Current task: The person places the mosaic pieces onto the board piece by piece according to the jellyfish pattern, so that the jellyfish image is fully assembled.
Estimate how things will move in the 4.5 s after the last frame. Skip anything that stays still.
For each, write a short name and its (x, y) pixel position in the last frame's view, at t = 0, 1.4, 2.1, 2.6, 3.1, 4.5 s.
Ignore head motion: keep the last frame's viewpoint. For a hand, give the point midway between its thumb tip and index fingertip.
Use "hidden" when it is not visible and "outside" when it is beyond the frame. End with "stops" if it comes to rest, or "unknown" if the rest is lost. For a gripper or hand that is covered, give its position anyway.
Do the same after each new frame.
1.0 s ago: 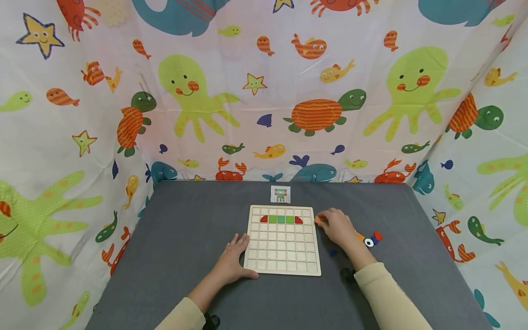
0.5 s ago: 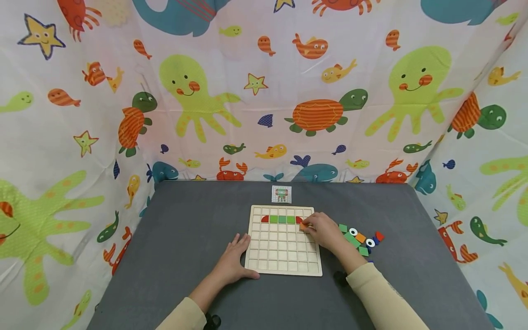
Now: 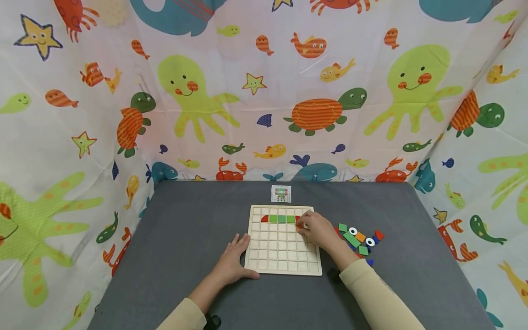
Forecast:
red quarter-circle tile: hidden (335, 229) (330, 226) (327, 229) (326, 228) (321, 226)
right hand: (298, 227) (336, 228) (329, 223) (327, 223) (324, 228) (320, 228)

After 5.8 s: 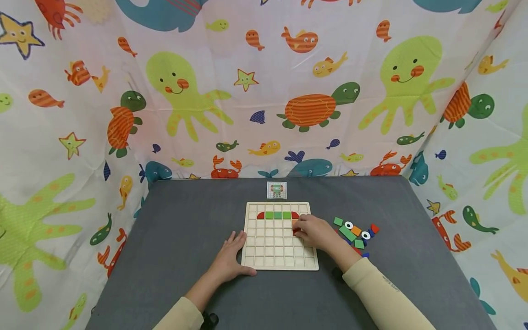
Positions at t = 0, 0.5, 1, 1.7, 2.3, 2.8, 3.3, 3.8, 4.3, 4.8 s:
green square tile: (338, 222) (338, 222) (338, 222) (336, 221) (322, 219) (309, 218) (297, 221) (289, 227) stops
right hand: (295, 232) (301, 229) (330, 219) (335, 221) (322, 218) (309, 219) (296, 222) (289, 228) (288, 233) (288, 232)

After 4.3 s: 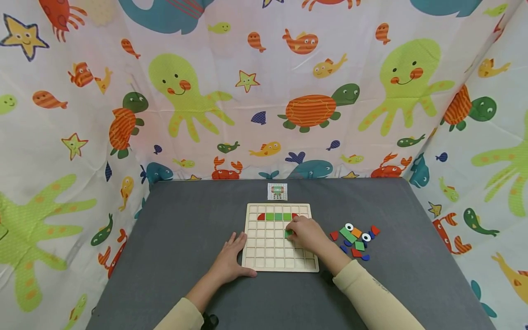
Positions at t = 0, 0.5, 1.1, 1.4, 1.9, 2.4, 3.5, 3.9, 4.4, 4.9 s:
green square tile: (345, 232) (345, 232) (345, 232) (345, 232) (344, 232) (344, 232) (318, 223) (303, 224) (285, 229) (280, 233)
right hand: (289, 234) (288, 233) (292, 230) (305, 227) (327, 228) (342, 232) (319, 223) (302, 224) (286, 230) (281, 234)

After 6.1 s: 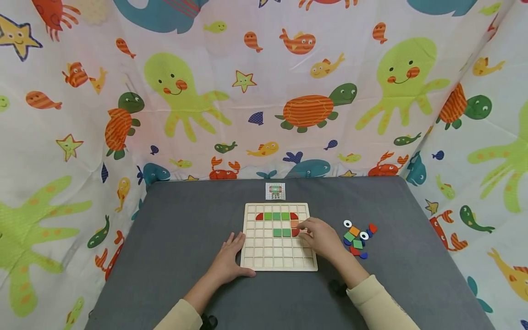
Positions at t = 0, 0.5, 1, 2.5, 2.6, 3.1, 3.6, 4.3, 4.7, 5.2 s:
green square tile: (349, 237) (348, 237) (347, 237) (349, 237) (348, 234) (324, 224) (302, 222) (273, 228) (270, 233) (268, 233)
right hand: (299, 231) (331, 231) (347, 235) (350, 238) (349, 236) (326, 224) (304, 222) (275, 228) (271, 233) (267, 233)

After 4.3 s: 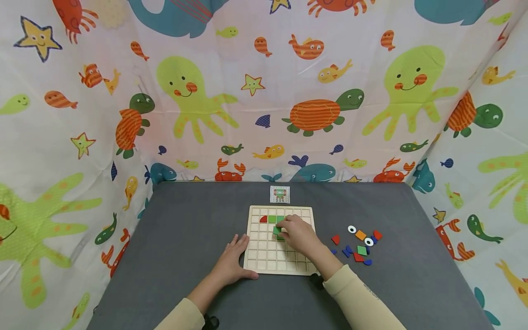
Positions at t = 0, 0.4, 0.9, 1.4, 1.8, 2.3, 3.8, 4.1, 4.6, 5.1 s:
red quarter-circle tile: (336, 239) (336, 239) (336, 239) (336, 239) (336, 239) (337, 239) (322, 227) (311, 225) (290, 229) (274, 230)
right hand: (280, 231) (275, 235) (271, 235) (287, 232) (311, 232) (337, 237) (321, 228) (310, 227) (290, 231) (275, 232)

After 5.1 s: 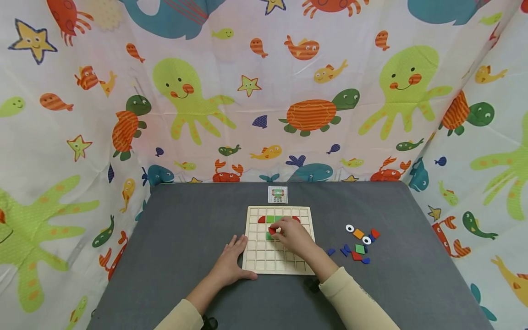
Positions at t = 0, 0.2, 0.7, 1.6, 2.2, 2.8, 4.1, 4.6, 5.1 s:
red quarter-circle tile: (272, 230) (268, 231) (261, 234) stops
orange square tile: (358, 234) (358, 234) (358, 234) (358, 234) (358, 234) (358, 234) (358, 231) (342, 223) (315, 220)
right hand: (273, 232) (269, 232) (262, 235) (263, 233) (287, 226) (323, 224) (356, 230) (340, 223) (314, 219)

